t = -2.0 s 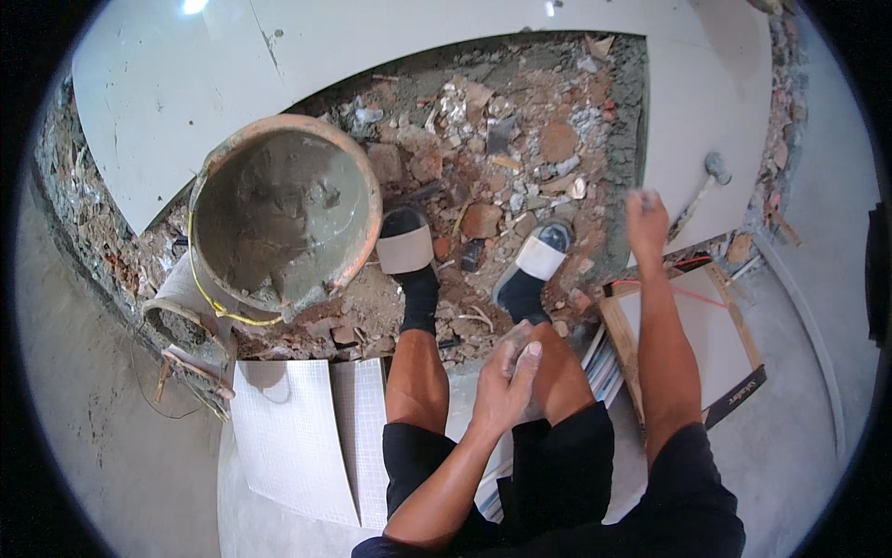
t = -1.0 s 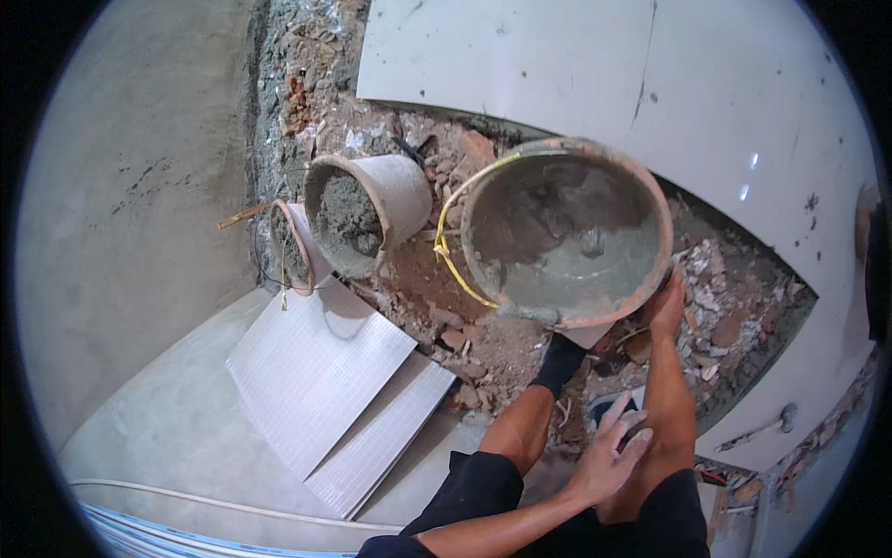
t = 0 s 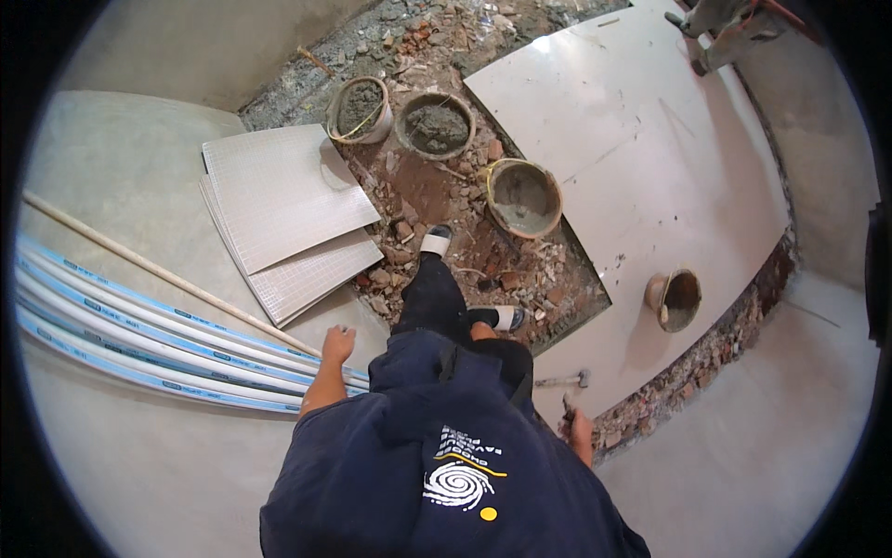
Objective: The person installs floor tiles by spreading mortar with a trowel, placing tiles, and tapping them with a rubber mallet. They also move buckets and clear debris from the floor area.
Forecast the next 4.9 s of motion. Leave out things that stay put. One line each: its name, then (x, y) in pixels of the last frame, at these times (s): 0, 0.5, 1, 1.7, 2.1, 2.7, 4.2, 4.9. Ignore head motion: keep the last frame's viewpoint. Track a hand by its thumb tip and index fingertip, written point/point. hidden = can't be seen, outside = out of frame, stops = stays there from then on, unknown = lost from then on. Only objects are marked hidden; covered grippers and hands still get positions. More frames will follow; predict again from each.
small dark piece of debris: (569, 410) (550, 387) (533, 394) (375, 13) (475, 141) hidden hidden hidden
left hand: (353, 330)/(345, 331) (331, 196)/(327, 197) (343, 234)/(332, 233) (265, 196)/(261, 204) (313, 196)/(313, 193) (830, 451)/(844, 424) (427, 208)/(417, 202) (406, 244)/(395, 232)
right hand: (575, 410)/(568, 415) (558, 390)/(552, 394) (545, 398)/(535, 403) outside/(402, 18) (463, 126)/(480, 141) (447, 388)/(447, 391) (467, 427)/(455, 425) (528, 421)/(519, 421)

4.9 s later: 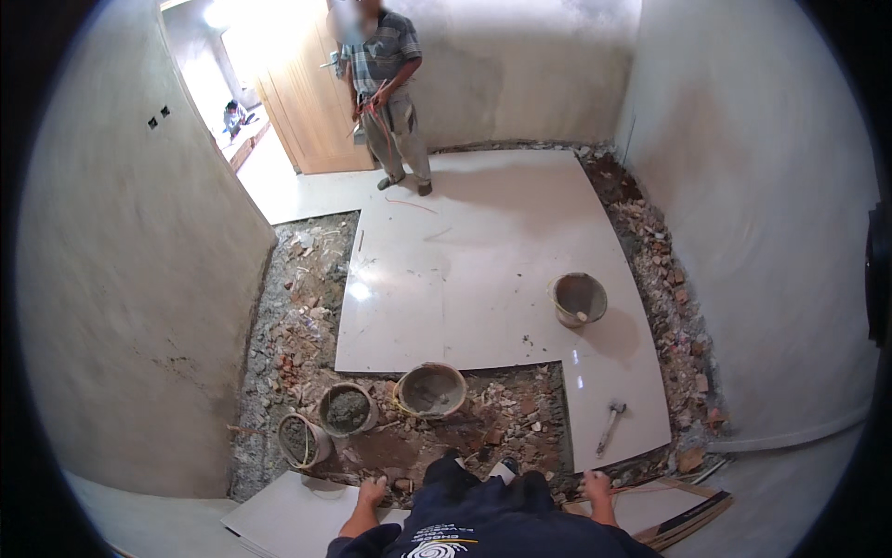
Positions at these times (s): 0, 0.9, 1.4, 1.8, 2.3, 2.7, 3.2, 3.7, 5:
left hand: (385, 478)/(377, 480) (436, 513)/(429, 520) (429, 478)/(419, 483) (426, 474)/(417, 476) (376, 362)/(342, 338) (411, 491)/(377, 489) (428, 498)/(406, 497) (446, 462)/(430, 461) (457, 470)/(443, 472)
right hand: (586, 473)/(585, 480) (631, 412)/(632, 417) (630, 460)/(633, 463) (624, 451)/(628, 455) (687, 282)/(720, 253) (652, 345)/(674, 302) (622, 454)/(639, 445) (639, 465)/(655, 464) (636, 458)/(648, 457)

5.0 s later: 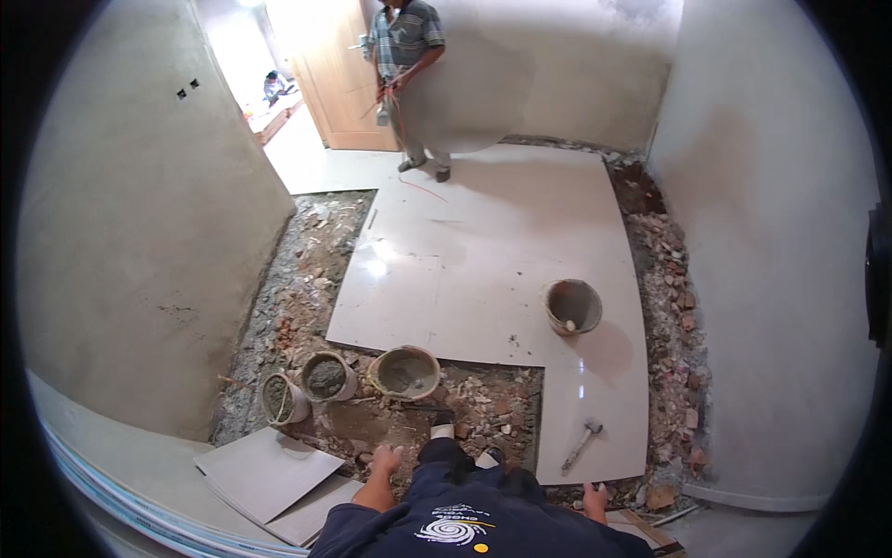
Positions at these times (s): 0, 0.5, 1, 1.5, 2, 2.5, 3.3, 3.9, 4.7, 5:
trowel with wooden handle: (570, 324) (570, 324) (570, 324) (570, 324) (570, 324) (575, 316) (588, 330) (521, 440) (513, 440) (513, 441)
left hand: (401, 449)/(390, 448) (373, 429)/(362, 425) (343, 388)/(337, 388) (387, 396)/(382, 395) (501, 386)/(501, 378) (513, 410)/(519, 404) (523, 421)/(530, 417) (537, 363)/(540, 353) (541, 367)/(548, 352) (541, 364)/(551, 353)
right hand: (585, 483)/(602, 485) (563, 480)/(580, 483) (503, 493)/(520, 502) (537, 485)/(547, 494) (534, 431)/(542, 435) (565, 313)/(579, 314) (597, 346)/(607, 342) (528, 461)/(534, 464) (514, 462)/(522, 466) (514, 462)/(521, 467)

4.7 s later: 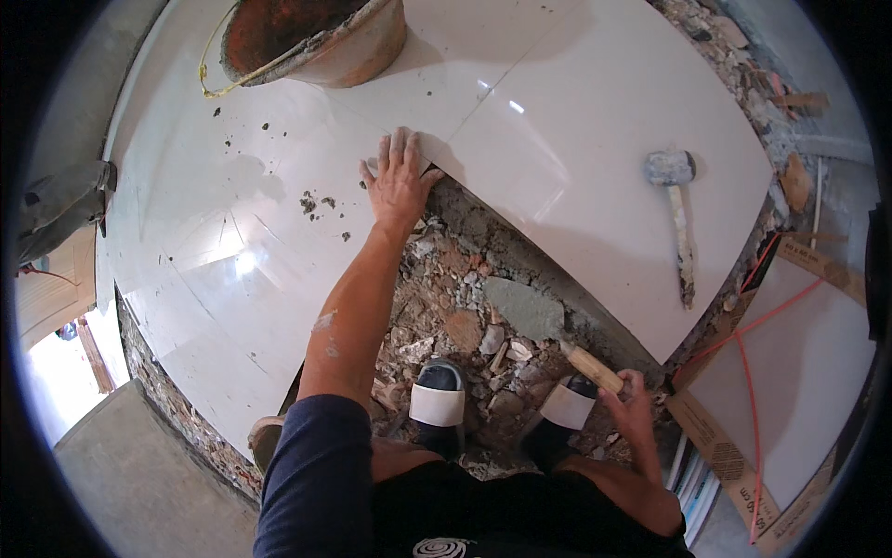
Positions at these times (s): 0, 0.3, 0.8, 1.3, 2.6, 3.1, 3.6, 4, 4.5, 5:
trowel with wooden handle: (555, 336) (556, 336) (555, 337) (552, 335) (547, 334) (549, 337) (550, 378) (513, 319) (482, 272) (553, 297)
left hand: (438, 173)/(413, 135) (433, 168)/(421, 130) (427, 185)/(414, 137) (431, 170)/(415, 130) (438, 174)/(410, 131) (430, 169)/(413, 133) (370, 205)/(355, 164) (289, 263)/(259, 260) (304, 270)/(267, 267) (303, 270)/(268, 266)
right hand: (603, 393)/(620, 376) (603, 391)/(619, 376) (599, 392)/(614, 375) (596, 392)/(612, 375) (589, 394)/(605, 378) (587, 393)/(602, 379) (575, 421)/(590, 398) (549, 380)/(568, 337) (509, 338)/(538, 298) (574, 346)/(596, 328)

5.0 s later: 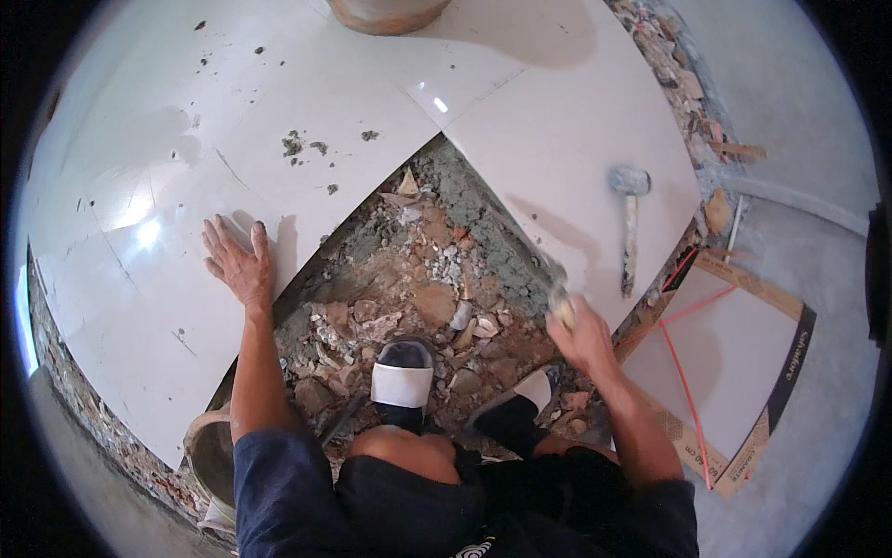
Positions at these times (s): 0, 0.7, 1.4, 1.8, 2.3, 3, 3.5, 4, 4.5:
trowel with wooden handle: (544, 272) (500, 235) (547, 341) (504, 353) (579, 355) (546, 310) (582, 349) (594, 386) (580, 368)
left hand: (258, 227)/(215, 217) (327, 221)/(308, 198) (402, 228)/(394, 190) (346, 277)/(337, 242) (353, 276)/(345, 240) (361, 290)/(347, 255) (354, 285)/(340, 251) (358, 271)/(349, 238) unknown
right hand: (552, 319)/(567, 304) (511, 284)/(527, 271) (573, 376)/(582, 361) (524, 385)/(530, 369) (569, 397)/(579, 391) (554, 349)/(565, 339) (587, 390)/(595, 373) (587, 422)/(599, 414) (566, 401)/(575, 395)

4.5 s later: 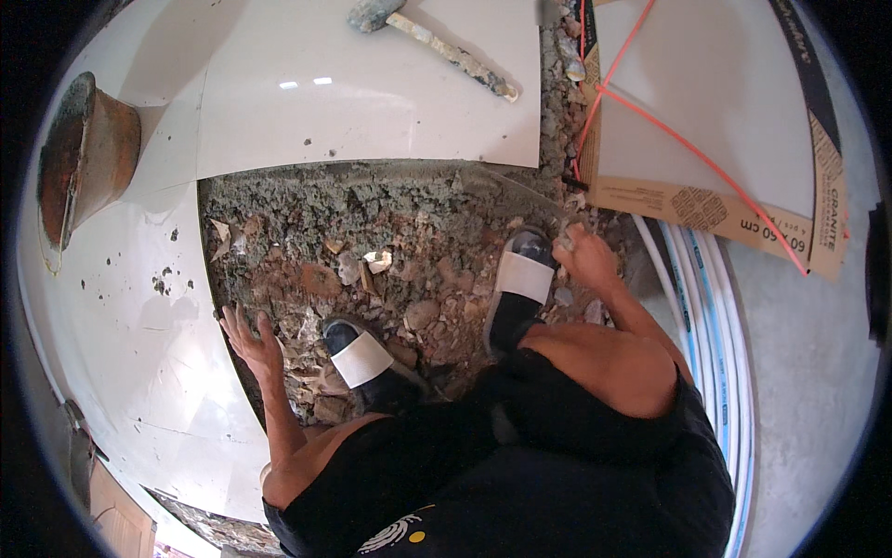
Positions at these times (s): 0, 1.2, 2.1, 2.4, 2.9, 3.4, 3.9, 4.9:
trowel with wooden handle: (541, 208) (614, 23) (583, 152) (628, 228) (752, 289) (803, 232) hidden outside
right hand: (551, 256)/(562, 240) (601, 71)/(611, 63) (595, 211)/(602, 177) (620, 287)/(631, 264) (733, 347)/(724, 330) (769, 282)/(761, 261) (794, 474)/(797, 427) outside

